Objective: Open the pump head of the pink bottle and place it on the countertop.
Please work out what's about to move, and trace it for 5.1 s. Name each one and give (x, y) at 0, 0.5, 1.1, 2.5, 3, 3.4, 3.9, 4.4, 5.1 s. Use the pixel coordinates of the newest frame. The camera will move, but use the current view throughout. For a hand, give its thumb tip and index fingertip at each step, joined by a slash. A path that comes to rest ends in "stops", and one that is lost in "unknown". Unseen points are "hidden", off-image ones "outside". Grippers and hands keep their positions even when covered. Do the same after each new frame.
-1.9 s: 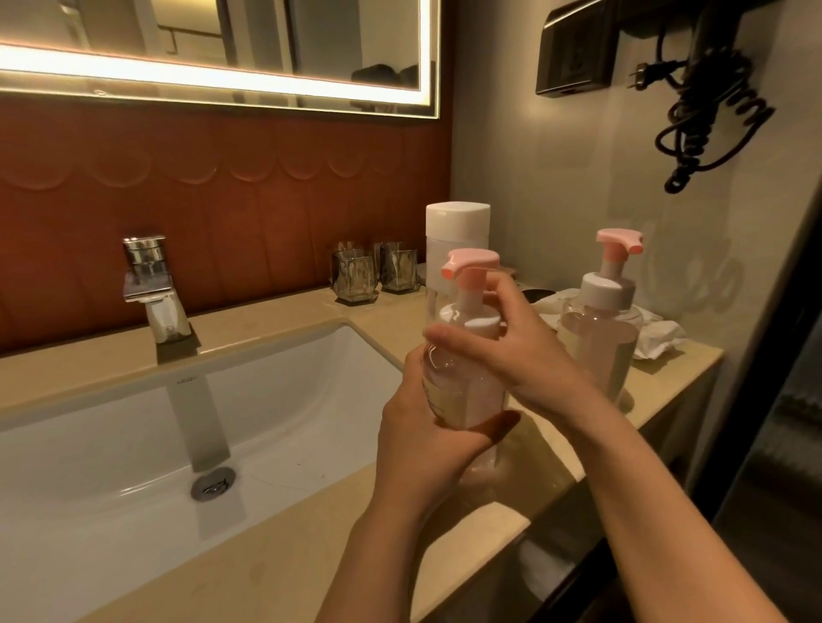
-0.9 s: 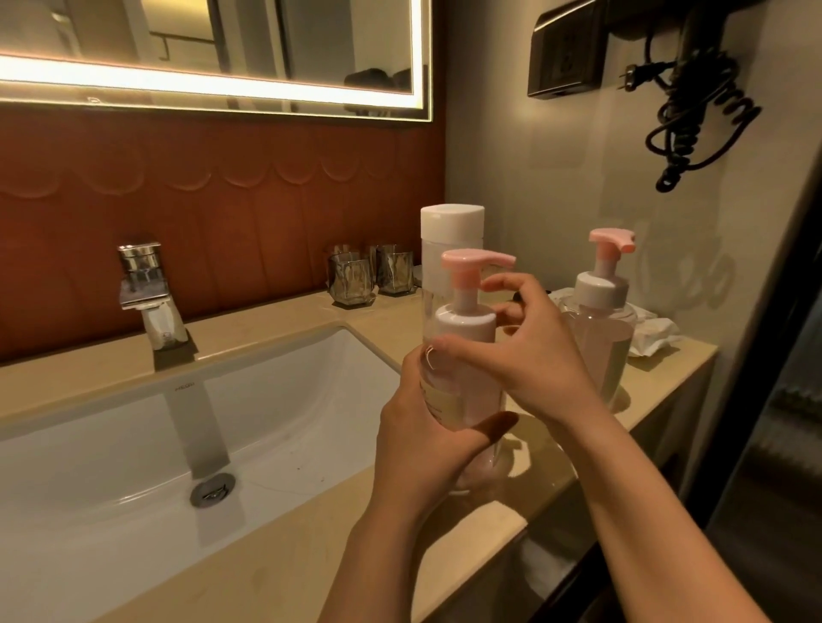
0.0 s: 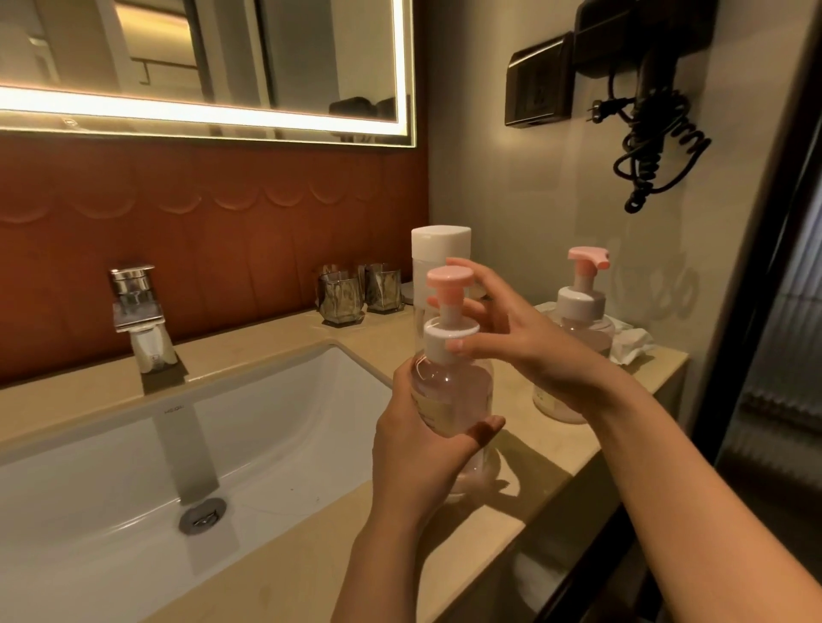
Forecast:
translucent pink bottle: (452, 409) (452, 410) (452, 411) (484, 402) (486, 401) (489, 400) (483, 390) (505, 374) (505, 374)
pink and white pump head: (451, 315) (460, 267) (528, 147) (711, 431) hidden hidden hidden hidden (603, 364)
translucent pink bottle: (578, 353) (578, 353) (578, 353) (578, 353) (578, 353) (578, 353) (578, 353) (588, 391) (495, 428)
pink and white pump head: (583, 283) (583, 283) (583, 283) (583, 283) (583, 283) (583, 283) (583, 283) (593, 300) (484, 323)
left hand: (508, 415)/(434, 347) (514, 416)/(434, 346) (514, 426)/(433, 344) (505, 445)/(457, 350) (506, 444)/(459, 351) (507, 442)/(464, 350) (481, 433)/(453, 388) (505, 440)/(502, 397) (542, 453)/(489, 385)
right hand: (434, 347)/(442, 259) (410, 297)/(453, 203) (475, 143)/(528, 79) (722, 416)/(702, 414) (596, 357)/(615, 356) (586, 333)/(577, 345) (600, 301)/(595, 289) (554, 343)/(581, 305) (446, 372)/(473, 315)

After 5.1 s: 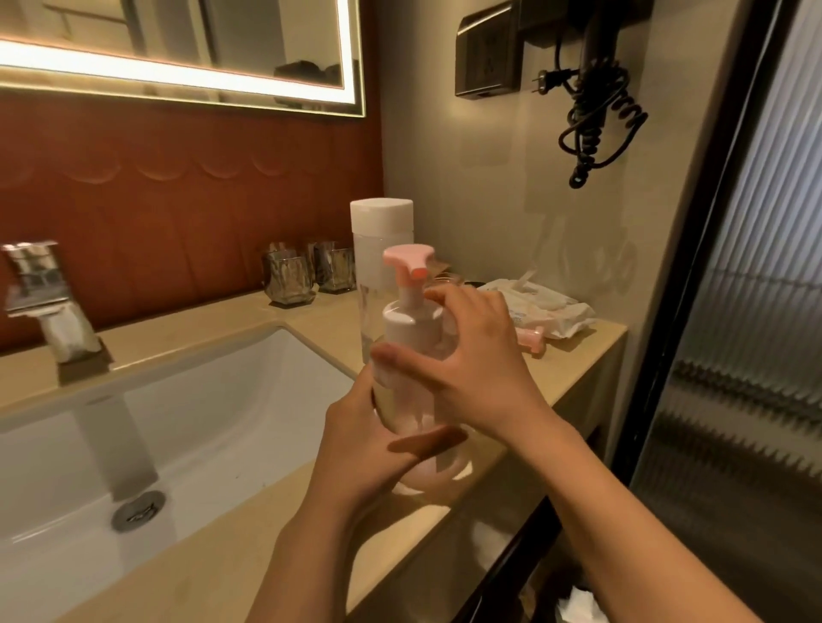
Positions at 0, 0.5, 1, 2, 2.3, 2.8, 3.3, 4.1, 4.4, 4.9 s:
pink and white pump head: (411, 297) (422, 297) (420, 297) (420, 296) (418, 295) (418, 293) (424, 255) (594, 232) (607, 286) (516, 337)
right hand: (370, 349)/(409, 290) (383, 335)/(397, 291) (380, 326)/(420, 264) (375, 338)/(418, 286) (387, 335)/(407, 282) (405, 336)/(410, 284) (404, 292)/(434, 216) (562, 228)/(607, 207) (576, 275)/(620, 277) (492, 330)/(522, 317)

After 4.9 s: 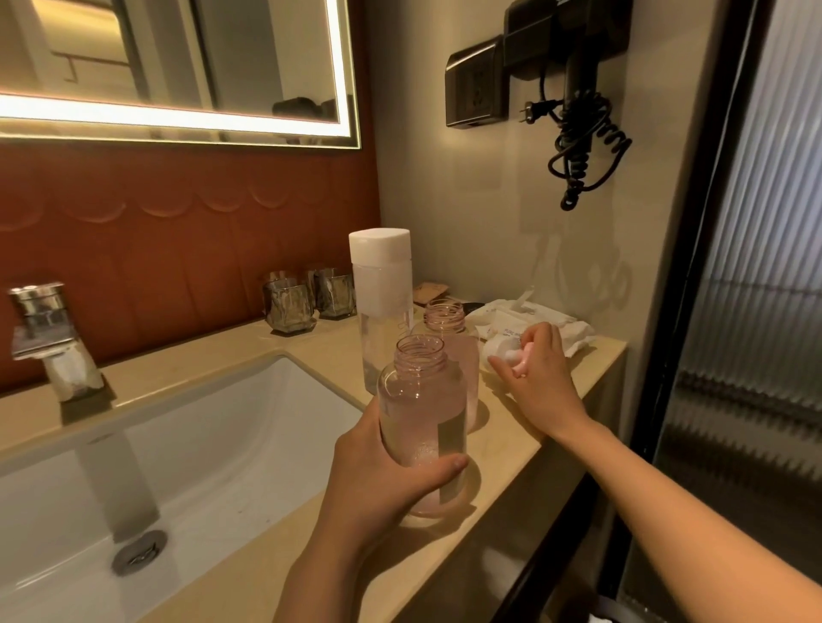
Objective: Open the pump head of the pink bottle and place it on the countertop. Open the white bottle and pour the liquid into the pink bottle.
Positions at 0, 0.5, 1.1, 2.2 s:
pink and white pump head: (516, 361) (507, 380) stops
tall white and clear bottle: (384, 316) (384, 316) (380, 314) (224, 451)
white rounded square cap: (380, 247) (380, 247) (377, 246) (190, 314)
left hand: (477, 456)/(425, 393) (479, 456)/(411, 361) (460, 441)/(358, 351) (314, 464)/(207, 387)
right hand: (492, 353)/(521, 339) (510, 350)/(508, 336) (355, 223)/(372, 183) (87, 355)/(134, 274)

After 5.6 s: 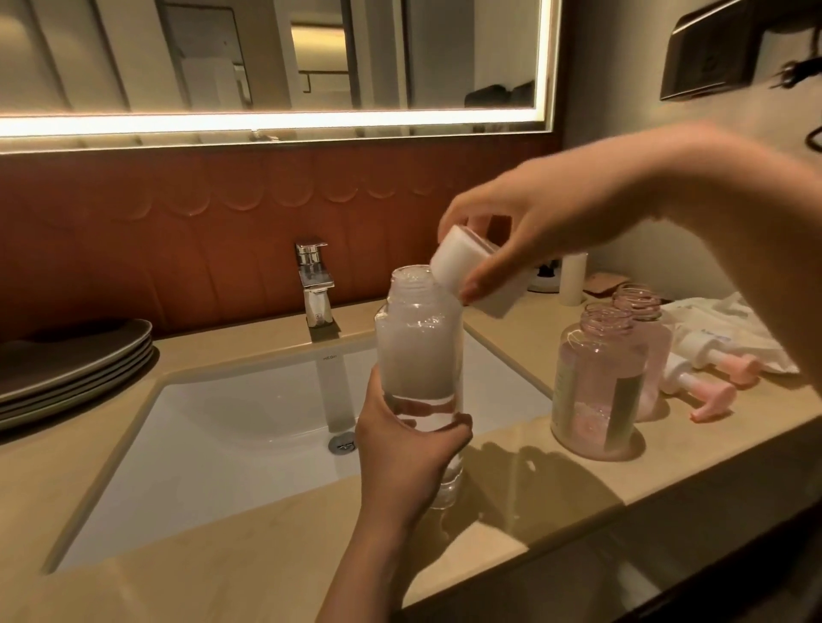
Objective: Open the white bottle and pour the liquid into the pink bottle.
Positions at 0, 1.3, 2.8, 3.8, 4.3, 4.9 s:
tall white and clear bottle: (423, 383) (415, 384) (484, 337) (476, 320) (472, 310) (471, 307)
white rounded square cap: (480, 271) (530, 472) stops
left hand: (468, 421)/(409, 360) (463, 422)/(422, 364) (491, 380)/(500, 290) (475, 364)/(497, 282) (468, 355)/(496, 272) (463, 346)/(498, 264)
right hand: (462, 302)/(433, 253) (691, 390)/(653, 405) (550, 410)/(634, 327) stops

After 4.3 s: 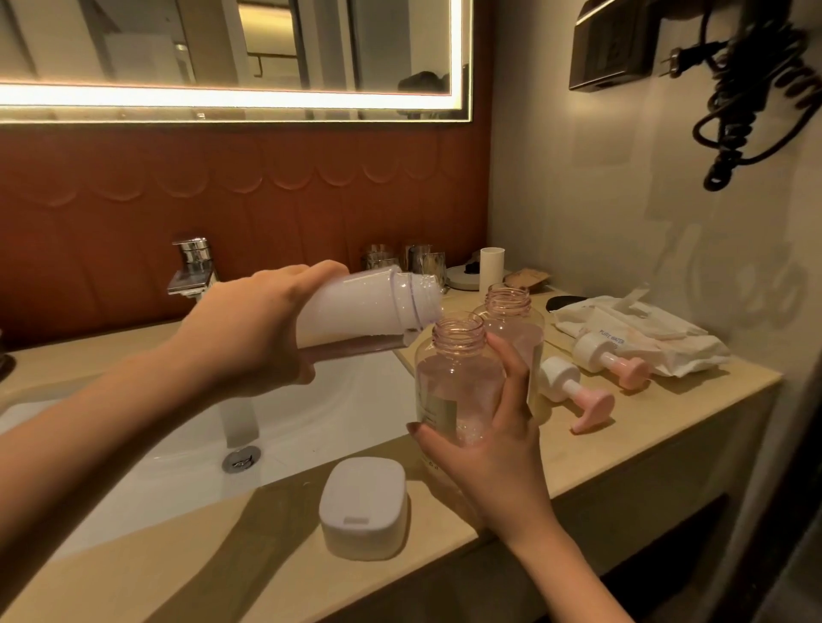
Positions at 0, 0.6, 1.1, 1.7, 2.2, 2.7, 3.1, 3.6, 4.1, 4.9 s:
left hand: (317, 369)/(350, 274) (312, 359)/(352, 264) (310, 358)/(352, 261) (309, 356)/(352, 261) (306, 355)/(350, 257) (309, 354)/(353, 257) (309, 352)/(354, 257) stops
right hand: (405, 429)/(484, 334) (407, 430)/(486, 334) (405, 430)/(488, 336) (404, 432)/(485, 336) (503, 371)/(481, 326) (506, 373)/(486, 325) (497, 375)/(482, 333) (504, 369)/(485, 331) stops

